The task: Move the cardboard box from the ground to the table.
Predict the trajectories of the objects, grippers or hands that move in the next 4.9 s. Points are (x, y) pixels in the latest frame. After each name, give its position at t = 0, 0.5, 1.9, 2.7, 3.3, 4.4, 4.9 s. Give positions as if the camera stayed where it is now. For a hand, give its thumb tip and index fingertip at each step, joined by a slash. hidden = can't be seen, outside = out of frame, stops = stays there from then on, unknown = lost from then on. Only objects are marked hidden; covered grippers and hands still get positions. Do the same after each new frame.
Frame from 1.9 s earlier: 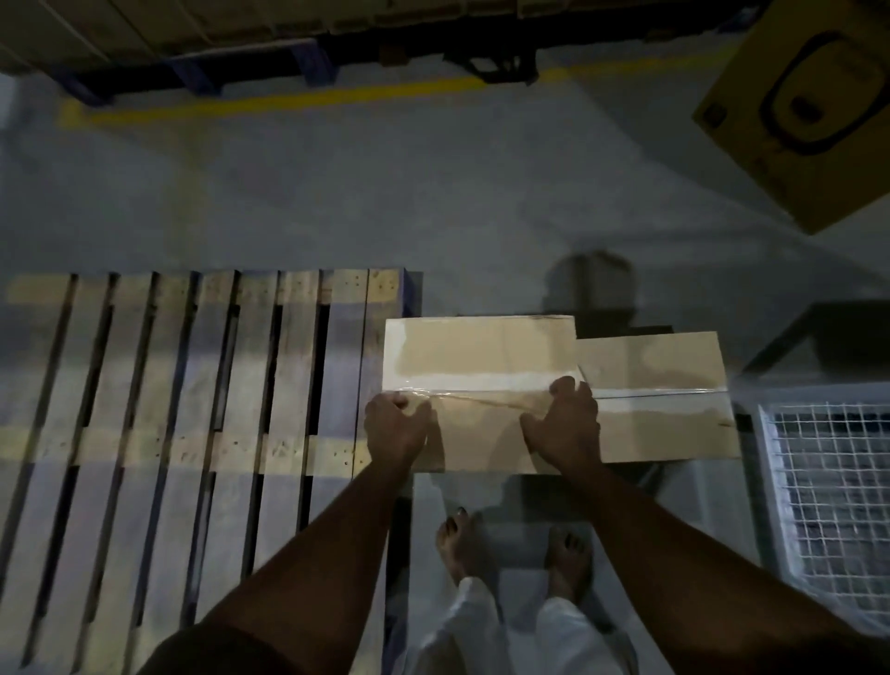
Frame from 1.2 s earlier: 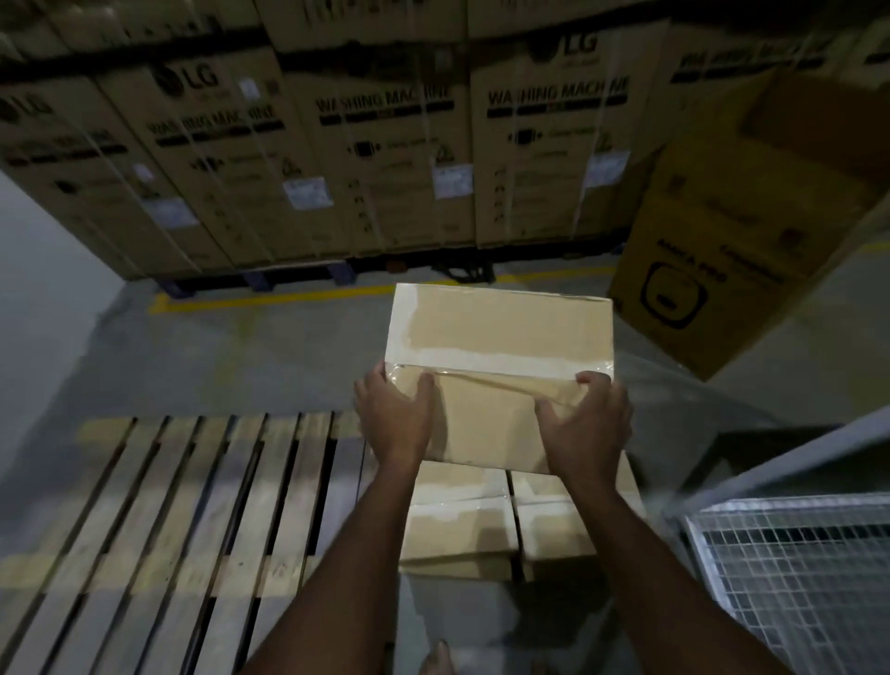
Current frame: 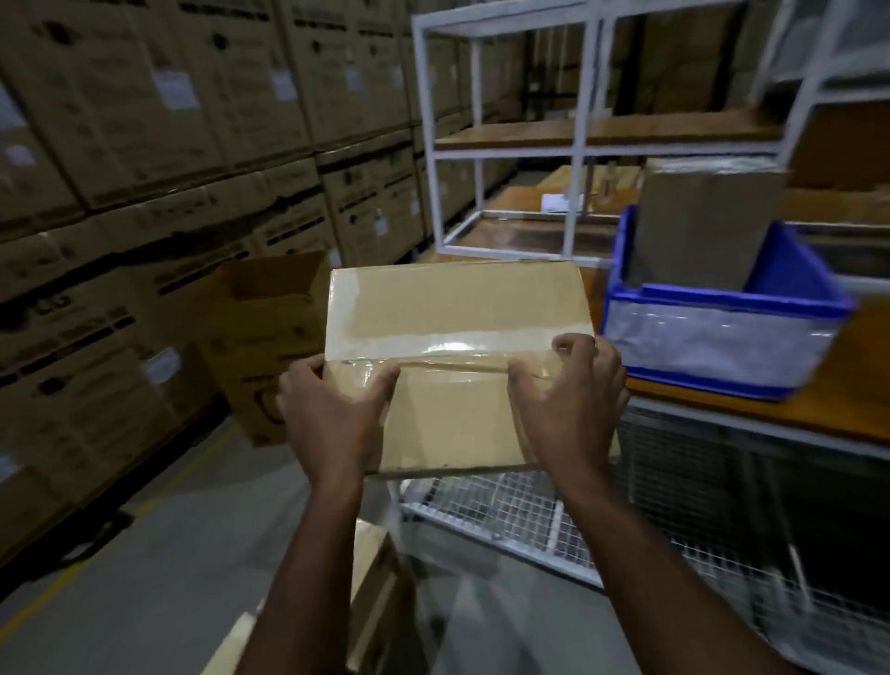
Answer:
taped cardboard box with PICO logo and labels: (462, 367) (784, 394) outside outside outside outside outside
left hand: (393, 362)/(326, 357) (684, 356)/(604, 348) outside outside outside outside outside/(888, 252)
right hand: (513, 363)/(554, 343) (865, 391)/outside outside outside outside outside outside

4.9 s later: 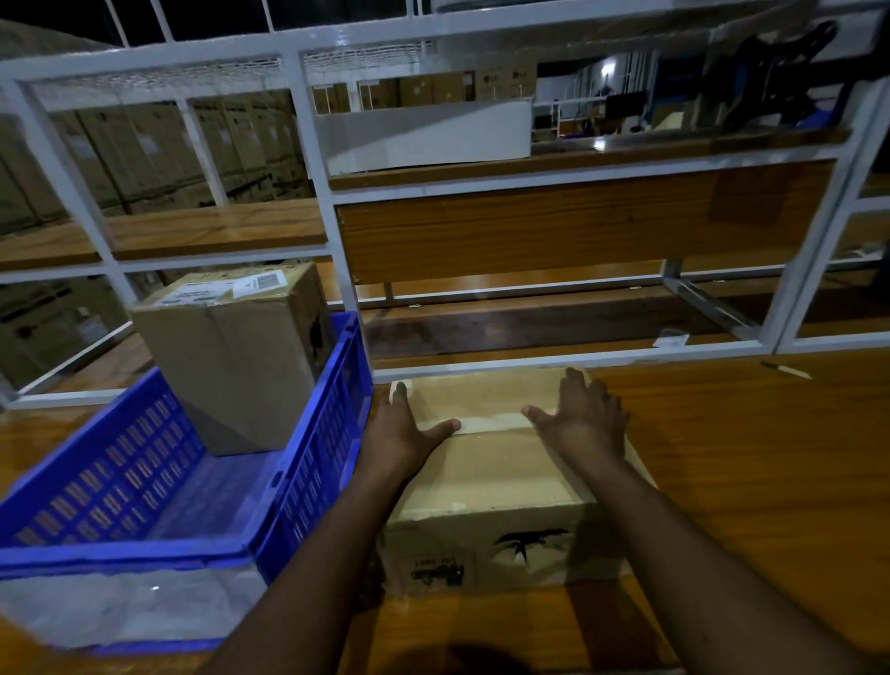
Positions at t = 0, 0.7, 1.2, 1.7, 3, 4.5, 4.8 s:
taped cardboard box with PICO logo and labels: (508, 476) (488, 438) (482, 436) (481, 435) (482, 434) (490, 458) (493, 457)
left hand: (458, 420)/(399, 380) (403, 386)/(358, 374) (438, 386)/(423, 359) (452, 367)/(451, 350) (427, 367)/(383, 345) (430, 442)/(401, 431) (444, 434)/(426, 409)
right hand: (523, 405)/(570, 373) (568, 372)/(615, 368) (513, 369)/(519, 382) (463, 370)/(461, 369) (516, 352)/(530, 351) (531, 430)/(577, 410) (488, 435)/(523, 407)

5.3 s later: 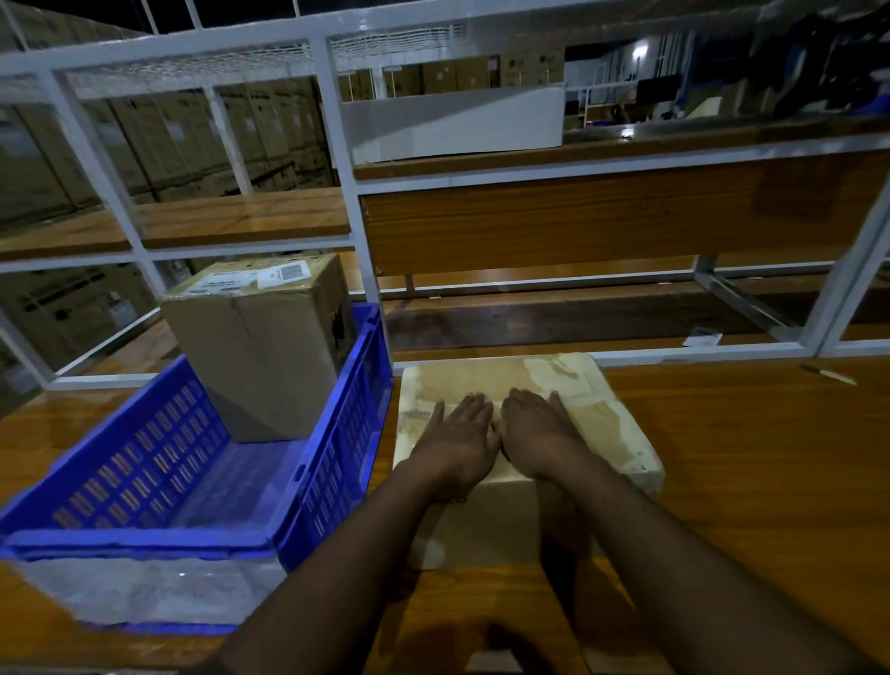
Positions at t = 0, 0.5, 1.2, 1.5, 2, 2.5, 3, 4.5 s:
taped cardboard box with PICO logo and labels: (517, 457) (517, 457) (513, 459) (517, 463) (513, 413) (510, 432) stops
left hand: (498, 423)/(490, 395) (472, 406)/(451, 374) (450, 405)/(415, 379) (448, 400)/(408, 380) (421, 374)/(374, 341) (433, 379)/(399, 344) (453, 376)/(447, 352) (466, 398)/(425, 358)
right hand: (497, 419)/(501, 393) (505, 398)/(526, 369) (545, 398)/(574, 385) (558, 397)/(587, 382) (578, 362)/(654, 320) (584, 373)/(611, 352) (561, 357)/(572, 378) (613, 381)/(639, 369)

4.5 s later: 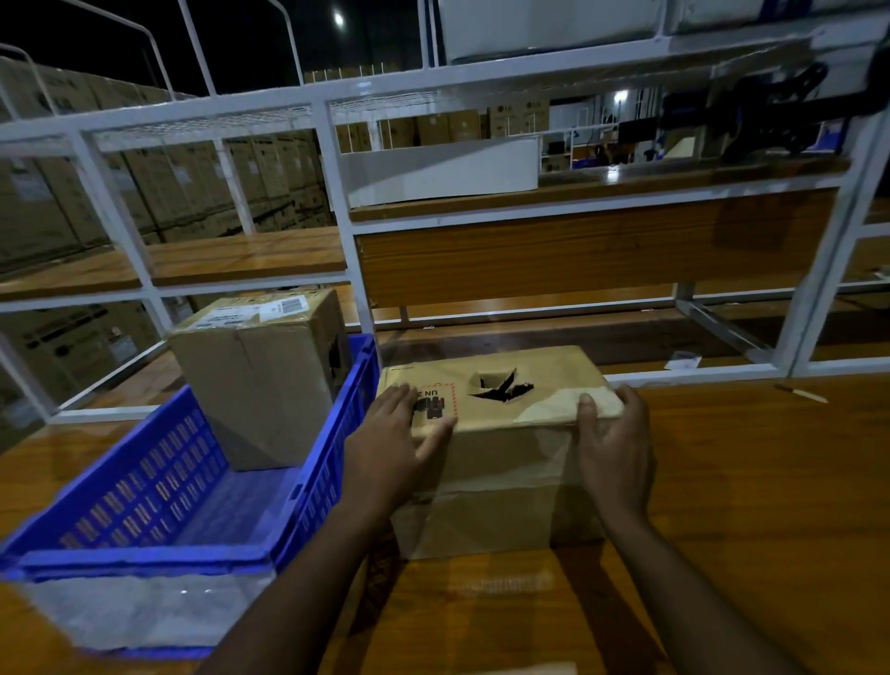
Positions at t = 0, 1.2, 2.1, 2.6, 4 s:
taped cardboard box with PICO logo and labels: (498, 448) (512, 431) (502, 428) (503, 430) (509, 398)
left hand: (450, 416)/(414, 382) (459, 391)/(418, 321) (461, 387)/(450, 354) (457, 407)/(407, 351) (419, 371)/(396, 345)
right hand: (585, 399)/(610, 388) (462, 371)/(480, 337) (541, 351)/(545, 339) (560, 374)/(592, 334) (563, 331)/(601, 306)

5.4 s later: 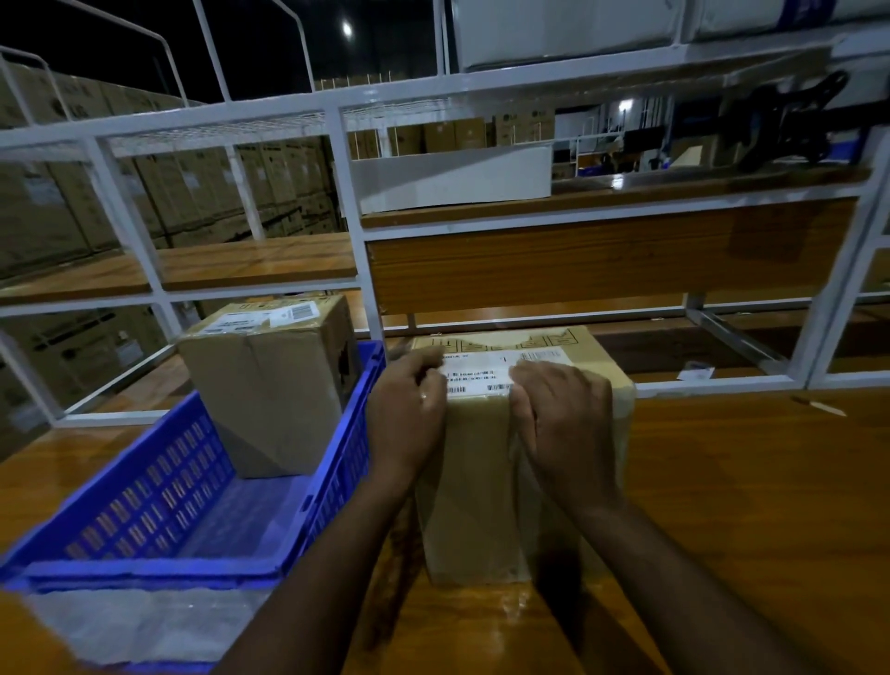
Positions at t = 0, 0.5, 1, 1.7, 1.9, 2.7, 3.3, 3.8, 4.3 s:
taped cardboard box with PICO logo and labels: (517, 452) (515, 453) (485, 459) (511, 431) (515, 431) (281, 290) (128, 384) (179, 422) (200, 438)
left hand: (431, 364)/(439, 347) (432, 334)/(437, 334) (417, 386)/(404, 382) (411, 377)/(391, 382) (419, 357)/(438, 359) (81, 224)/(85, 222) (44, 353)/outside (174, 441)/(90, 348) (186, 456)/(143, 371)
right hand: (516, 388)/(518, 370) (508, 454)/(532, 435) (521, 418)/(540, 372) (540, 469)/(598, 412) (538, 464)/(604, 412) (354, 292)/(435, 222) (190, 380)/(250, 309) (232, 420)/(245, 335) (249, 446)/(252, 369)

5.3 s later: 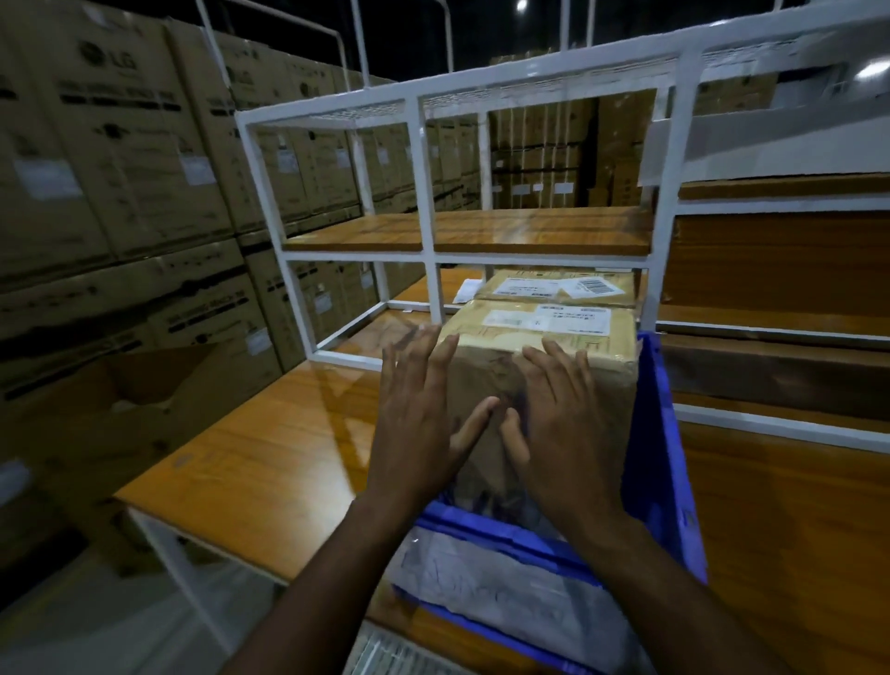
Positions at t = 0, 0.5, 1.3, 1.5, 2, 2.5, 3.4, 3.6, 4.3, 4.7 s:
left hand: (492, 395)/(452, 334) (330, 527)/(273, 479) outside outside outside outside outside outside outside outside
right hand: (506, 410)/(520, 355) (352, 518)/(347, 461) outside outside outside outside outside outside outside outside

